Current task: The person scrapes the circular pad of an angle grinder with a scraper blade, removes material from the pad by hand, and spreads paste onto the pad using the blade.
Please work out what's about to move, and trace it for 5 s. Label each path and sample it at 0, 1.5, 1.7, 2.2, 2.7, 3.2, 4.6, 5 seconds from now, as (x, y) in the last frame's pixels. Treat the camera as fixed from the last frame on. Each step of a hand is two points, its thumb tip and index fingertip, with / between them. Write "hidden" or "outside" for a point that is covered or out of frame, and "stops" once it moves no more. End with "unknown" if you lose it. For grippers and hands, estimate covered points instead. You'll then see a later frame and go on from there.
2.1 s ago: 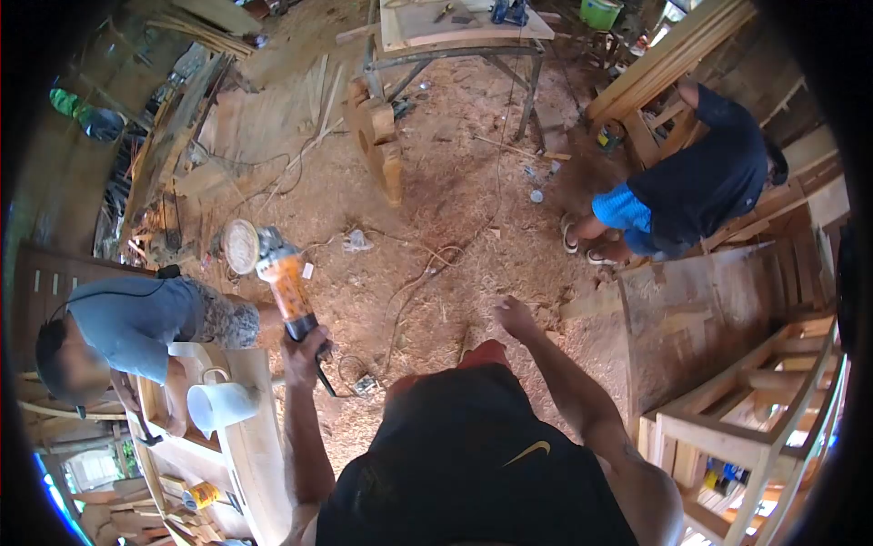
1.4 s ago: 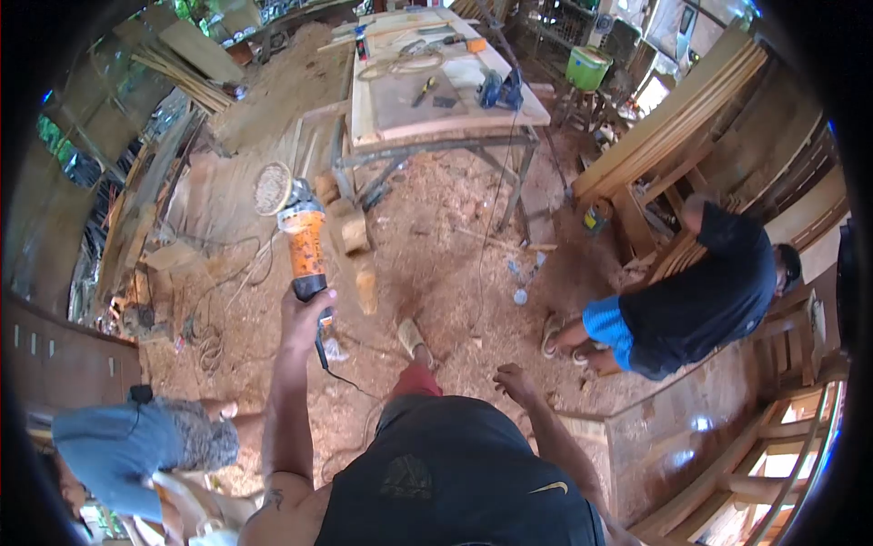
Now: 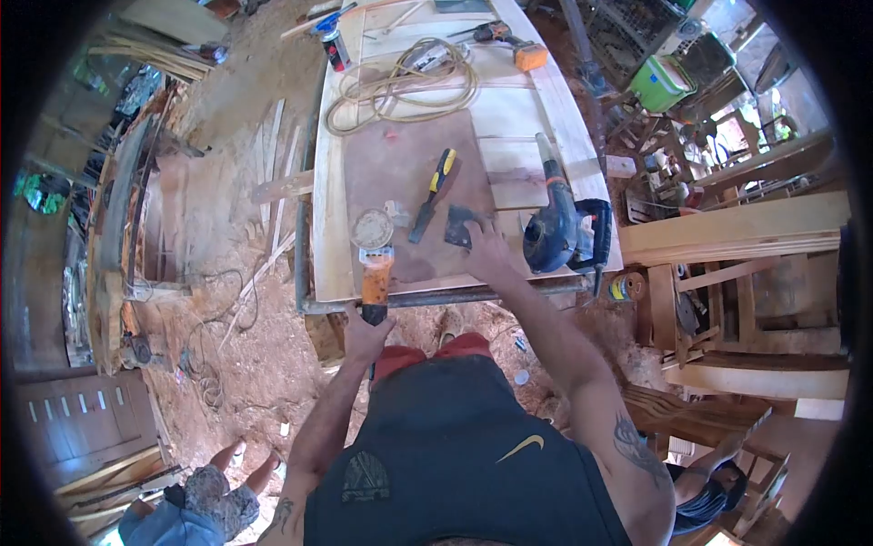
orange angle grinder with round pad: (374, 262) (382, 247) (383, 250) (388, 251) (381, 250) (383, 249) (372, 242) (371, 243)
dark flat scraper blade: (462, 225) (416, 236) (407, 236) (401, 235) (386, 241) (383, 234) (374, 229) (367, 233)
left hand: (391, 319)/(360, 306) (399, 260)/(372, 219) (397, 262)/(375, 224) (397, 252)/(381, 221) (395, 261)/(372, 221) (398, 262)/(375, 220) (385, 248)/(366, 214) (387, 251)/(362, 213)
right hand: (465, 251)/(470, 224) (426, 236)/(426, 228) (417, 239)/(416, 234) (425, 257)/(404, 230) (411, 271)/(389, 239) (402, 263)/(386, 227) (391, 260)/(377, 227) (386, 261)/(374, 226)

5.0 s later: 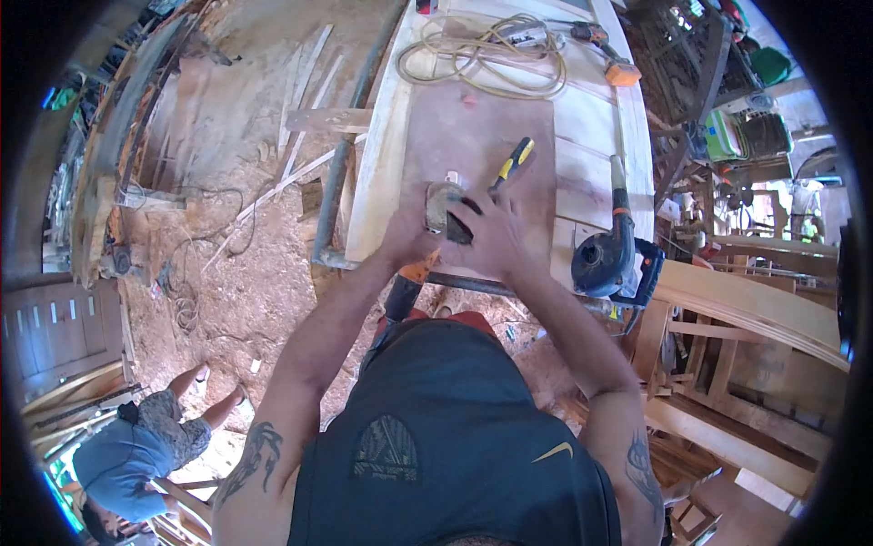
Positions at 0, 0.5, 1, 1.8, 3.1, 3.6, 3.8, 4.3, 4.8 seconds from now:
right hand: (452, 247)/(450, 205) (448, 252)/(446, 209) (448, 249)/(446, 208) (451, 250)/(457, 210) (448, 260)/(445, 219) (461, 243)/(447, 210) (462, 239)/(443, 207) (463, 243)/(445, 212) (468, 234)/(451, 200)

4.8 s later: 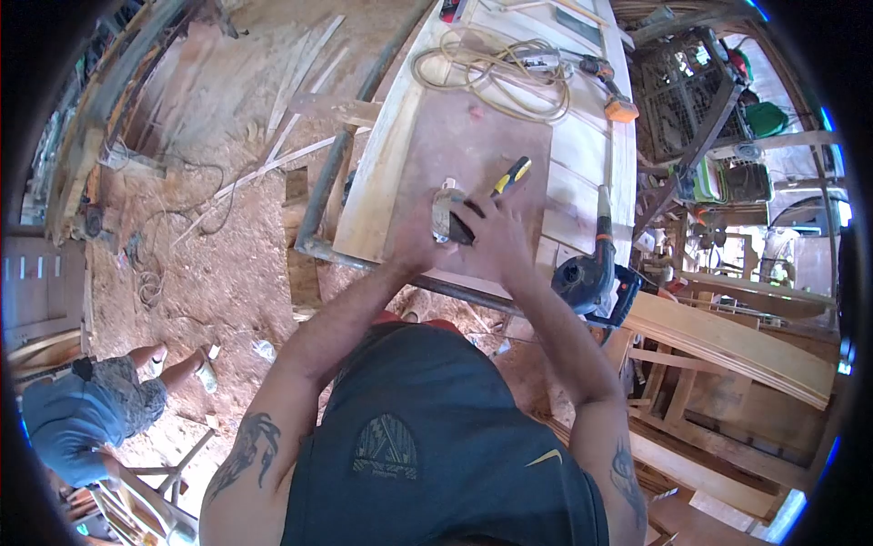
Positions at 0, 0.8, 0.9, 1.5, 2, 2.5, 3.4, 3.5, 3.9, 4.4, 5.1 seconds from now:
left hand: (457, 239)/(439, 190) (456, 239)/(442, 190) (455, 238)/(441, 189) (457, 236)/(438, 189) (455, 237)/(440, 190) (455, 239)/(438, 190) (459, 241)/(436, 189) (464, 241)/(438, 187) (442, 207)/(449, 198) (466, 240)/(444, 191) (464, 237)/(449, 192)
right hand: (466, 240)/(456, 204) (463, 237)/(451, 203) (461, 238)/(448, 206) (458, 245)/(446, 210) (457, 243)/(449, 207) (462, 239)/(450, 204) (451, 246)/(452, 210) (446, 245)/(446, 208) (438, 248)/(450, 211) (447, 243)/(450, 202) (459, 247)/(457, 212)

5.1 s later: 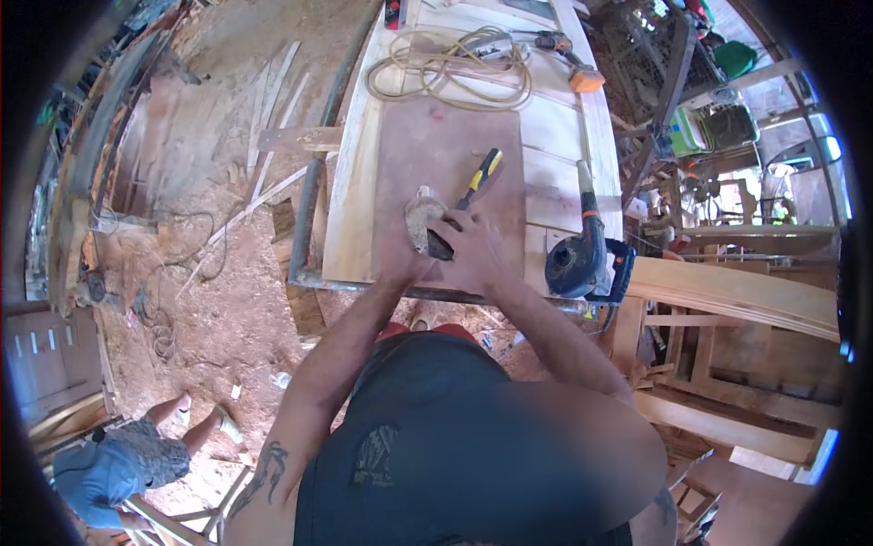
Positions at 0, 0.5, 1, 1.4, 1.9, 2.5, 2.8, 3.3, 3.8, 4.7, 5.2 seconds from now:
dark flat scraper blade: (441, 242) (445, 231) (437, 226) (440, 240) (439, 242) (437, 236) (438, 245) (437, 226) (440, 242) (440, 241) (433, 222)
left hand: (443, 244)/(420, 203) (444, 248)/(417, 203) (446, 248)/(410, 201) (445, 245)/(410, 200) (446, 248)/(413, 202) (445, 250)/(412, 203) (443, 246)/(417, 204) (442, 246)/(413, 204) (443, 244)/(415, 203) (443, 242)/(412, 201) (434, 246)/(400, 200)
right hand: (439, 255)/(429, 221) (445, 247)/(435, 211) (437, 248)/(428, 213) (438, 255)/(425, 221) (435, 257)/(426, 225) (429, 261)/(426, 225) (437, 257)/(428, 225) (440, 249)/(427, 216) (439, 258)/(424, 224) (444, 252)/(422, 223) (435, 243)/(419, 205)

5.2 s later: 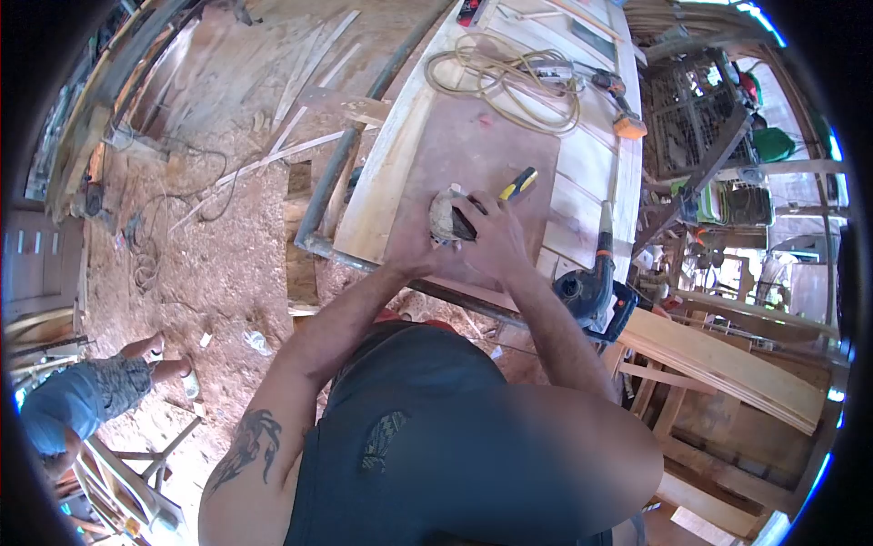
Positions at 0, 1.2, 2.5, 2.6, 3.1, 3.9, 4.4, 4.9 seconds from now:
dark flat scraper blade: (465, 221) (470, 249) (468, 221) (468, 225) (468, 220) (466, 223) (475, 237) (470, 244)
right hand: (461, 242)/(457, 201) (469, 258)/(460, 226) (472, 241)/(461, 212) (472, 237)/(460, 209) (469, 241)/(462, 210) (470, 236)/(462, 204) (475, 252)/(469, 217) (458, 261)/(463, 223)

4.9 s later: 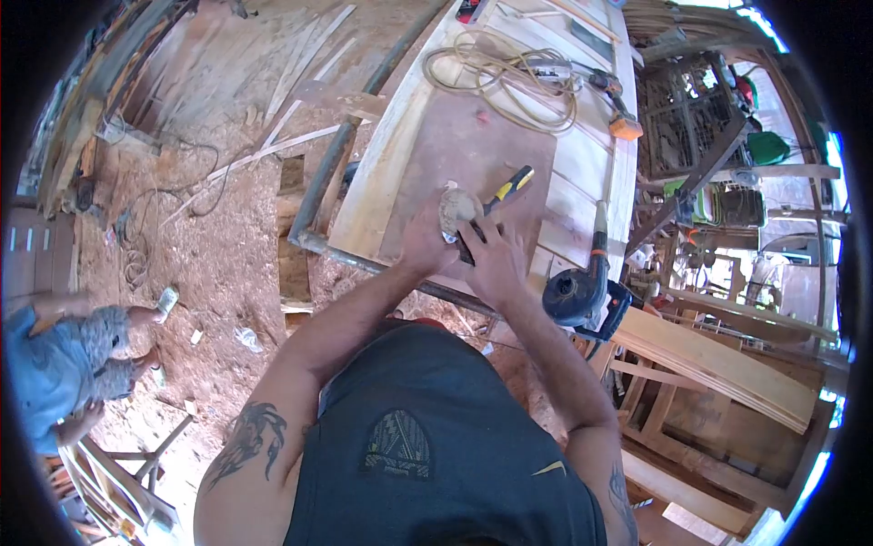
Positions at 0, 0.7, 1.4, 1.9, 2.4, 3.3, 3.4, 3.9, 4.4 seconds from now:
dark flat scraper blade: (468, 242) (468, 228) (470, 221) (470, 212) (466, 230) (467, 224) (469, 213) (466, 224) (479, 219)
right hand: (456, 259)/(462, 221) (474, 240)/(460, 214) (473, 230)/(463, 202) (472, 234)/(466, 201) (466, 244)/(459, 210) (468, 240)/(464, 207) (468, 235)/(464, 203) (469, 242)/(460, 210) (482, 231)/(474, 197)

